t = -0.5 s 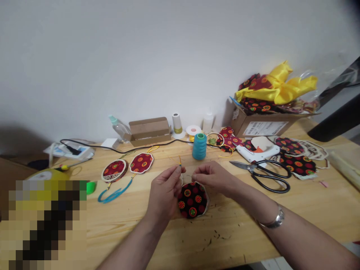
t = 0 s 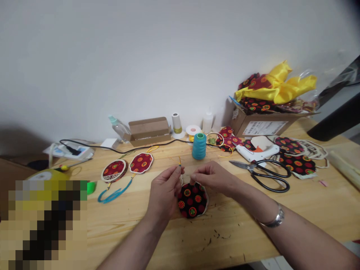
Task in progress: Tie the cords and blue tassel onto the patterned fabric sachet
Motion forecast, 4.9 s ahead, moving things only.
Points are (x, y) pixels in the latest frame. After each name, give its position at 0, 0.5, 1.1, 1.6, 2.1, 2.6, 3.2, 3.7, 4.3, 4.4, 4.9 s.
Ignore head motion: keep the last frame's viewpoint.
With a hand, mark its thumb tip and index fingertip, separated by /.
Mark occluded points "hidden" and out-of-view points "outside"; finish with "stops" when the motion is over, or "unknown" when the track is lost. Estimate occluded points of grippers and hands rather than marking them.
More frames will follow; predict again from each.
blue tassel with yellow cord: (181, 165) (182, 166) (183, 167) (187, 170) (184, 167) (184, 167) (187, 169) (187, 169) (183, 167) stops
left hand: (184, 167)/(184, 169) (185, 169)/(186, 169) (185, 169)/(186, 169) (189, 172)/(190, 173) (185, 170)/(187, 169) (185, 170)/(187, 169) (189, 170)/(190, 172) (189, 171)/(190, 173) (187, 169)/(187, 170) (186, 169)/(188, 170) (188, 170)/(187, 174)
right hand: (191, 177)/(193, 187) (198, 158)/(201, 170) (190, 175)/(190, 182) (193, 178)/(189, 179) (210, 160)/(203, 153) (214, 149)/(207, 161) (190, 177)/(185, 176) (190, 177)/(185, 181) (193, 177)/(191, 181) (193, 177)/(191, 182) (191, 176)/(192, 178)

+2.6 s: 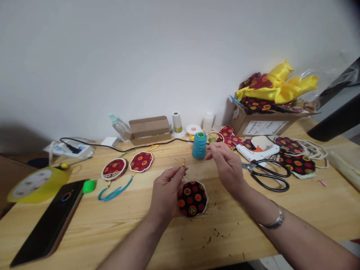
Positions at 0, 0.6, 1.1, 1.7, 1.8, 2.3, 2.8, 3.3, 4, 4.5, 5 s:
right hand: (214, 148)/(207, 160) (190, 176)/(185, 175) (191, 176)/(185, 180) (193, 176)/(191, 180) (193, 176)/(191, 181) (191, 175)/(192, 177) (194, 169)/(192, 172) (192, 168)/(191, 171) (189, 171)/(191, 171) (192, 170)/(192, 173) (190, 177)/(187, 178)

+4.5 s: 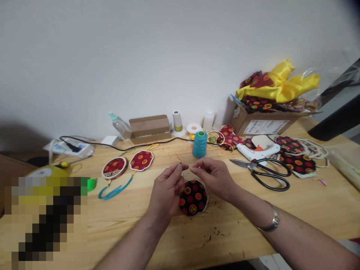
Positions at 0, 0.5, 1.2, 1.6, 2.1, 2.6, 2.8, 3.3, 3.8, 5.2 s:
blue tassel with yellow cord: (181, 163) (181, 163) (181, 163) (182, 164) (181, 163) (183, 164) (183, 164) (183, 164) (183, 164) (196, 169)
left hand: (183, 165)/(187, 167) (183, 165)/(187, 167) (183, 166)/(186, 170) (184, 166)/(185, 169) (183, 165)/(184, 167) (186, 167)/(187, 167) (185, 165)/(186, 167) (186, 165)/(187, 167) (185, 166)/(187, 167) (195, 174)/(198, 174)
right hand: (192, 169)/(192, 172) (190, 175)/(187, 177) (189, 184)/(188, 186) (190, 187)/(187, 190) (189, 189)/(188, 191) (188, 191)/(186, 192) (185, 203)/(184, 188) (201, 163)/(202, 153) (204, 157)/(201, 156) (194, 166)/(197, 172)

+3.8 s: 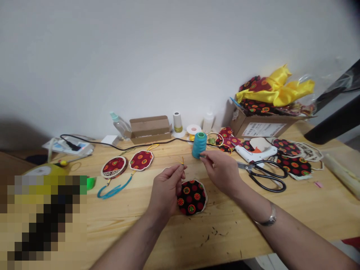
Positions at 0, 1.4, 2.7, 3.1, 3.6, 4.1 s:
blue tassel with yellow cord: (183, 164) (195, 169) (195, 170) (196, 169) (193, 170) (187, 167)
left hand: (185, 166)/(187, 167) (194, 174)/(197, 174) (195, 176)/(196, 174) (194, 173)/(196, 176) (193, 174)/(195, 178) (189, 169)/(188, 175)
right hand: (203, 158)/(201, 156) (194, 166)/(196, 172) (194, 166)/(197, 173) (193, 167)/(198, 174) (194, 162)/(195, 173) (193, 172)/(192, 177)

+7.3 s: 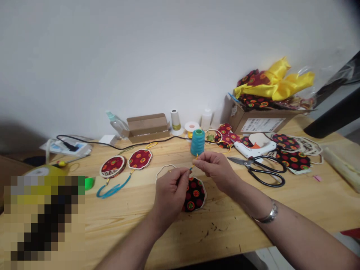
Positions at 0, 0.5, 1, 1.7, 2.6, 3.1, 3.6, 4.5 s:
blue tassel with yellow cord: (191, 168) (185, 166) (201, 182) (184, 165) (186, 167) (201, 181) (186, 165) (187, 167)
left hand: (188, 173)/(193, 174) (183, 168)/(186, 174) (199, 184)/(204, 192) (184, 167)/(185, 175) (185, 170)/(188, 174) (198, 183)/(203, 190) (185, 167)/(185, 176) (186, 170)/(190, 173)
right hand: (192, 161)/(198, 166) (193, 170)/(195, 176) (198, 169)/(198, 175) (190, 171)/(194, 178) (195, 180)/(190, 184) (197, 167)/(198, 171) (191, 169)/(191, 175) (192, 178)/(193, 181)

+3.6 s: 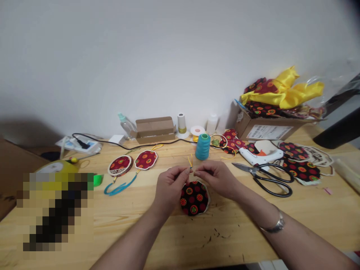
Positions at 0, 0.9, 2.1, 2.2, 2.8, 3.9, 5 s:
left hand: (190, 170)/(190, 179) (192, 172)/(195, 176) (191, 169)/(192, 170) (191, 169)/(193, 171) (190, 169)/(193, 170) (196, 173)/(196, 181) (189, 169)/(192, 175)
right hand: (196, 172)/(196, 179) (197, 181)/(197, 185) (194, 176)/(188, 179) (194, 177)/(188, 180) (192, 175)/(190, 168) (195, 170)/(198, 174) (196, 176)/(190, 179)

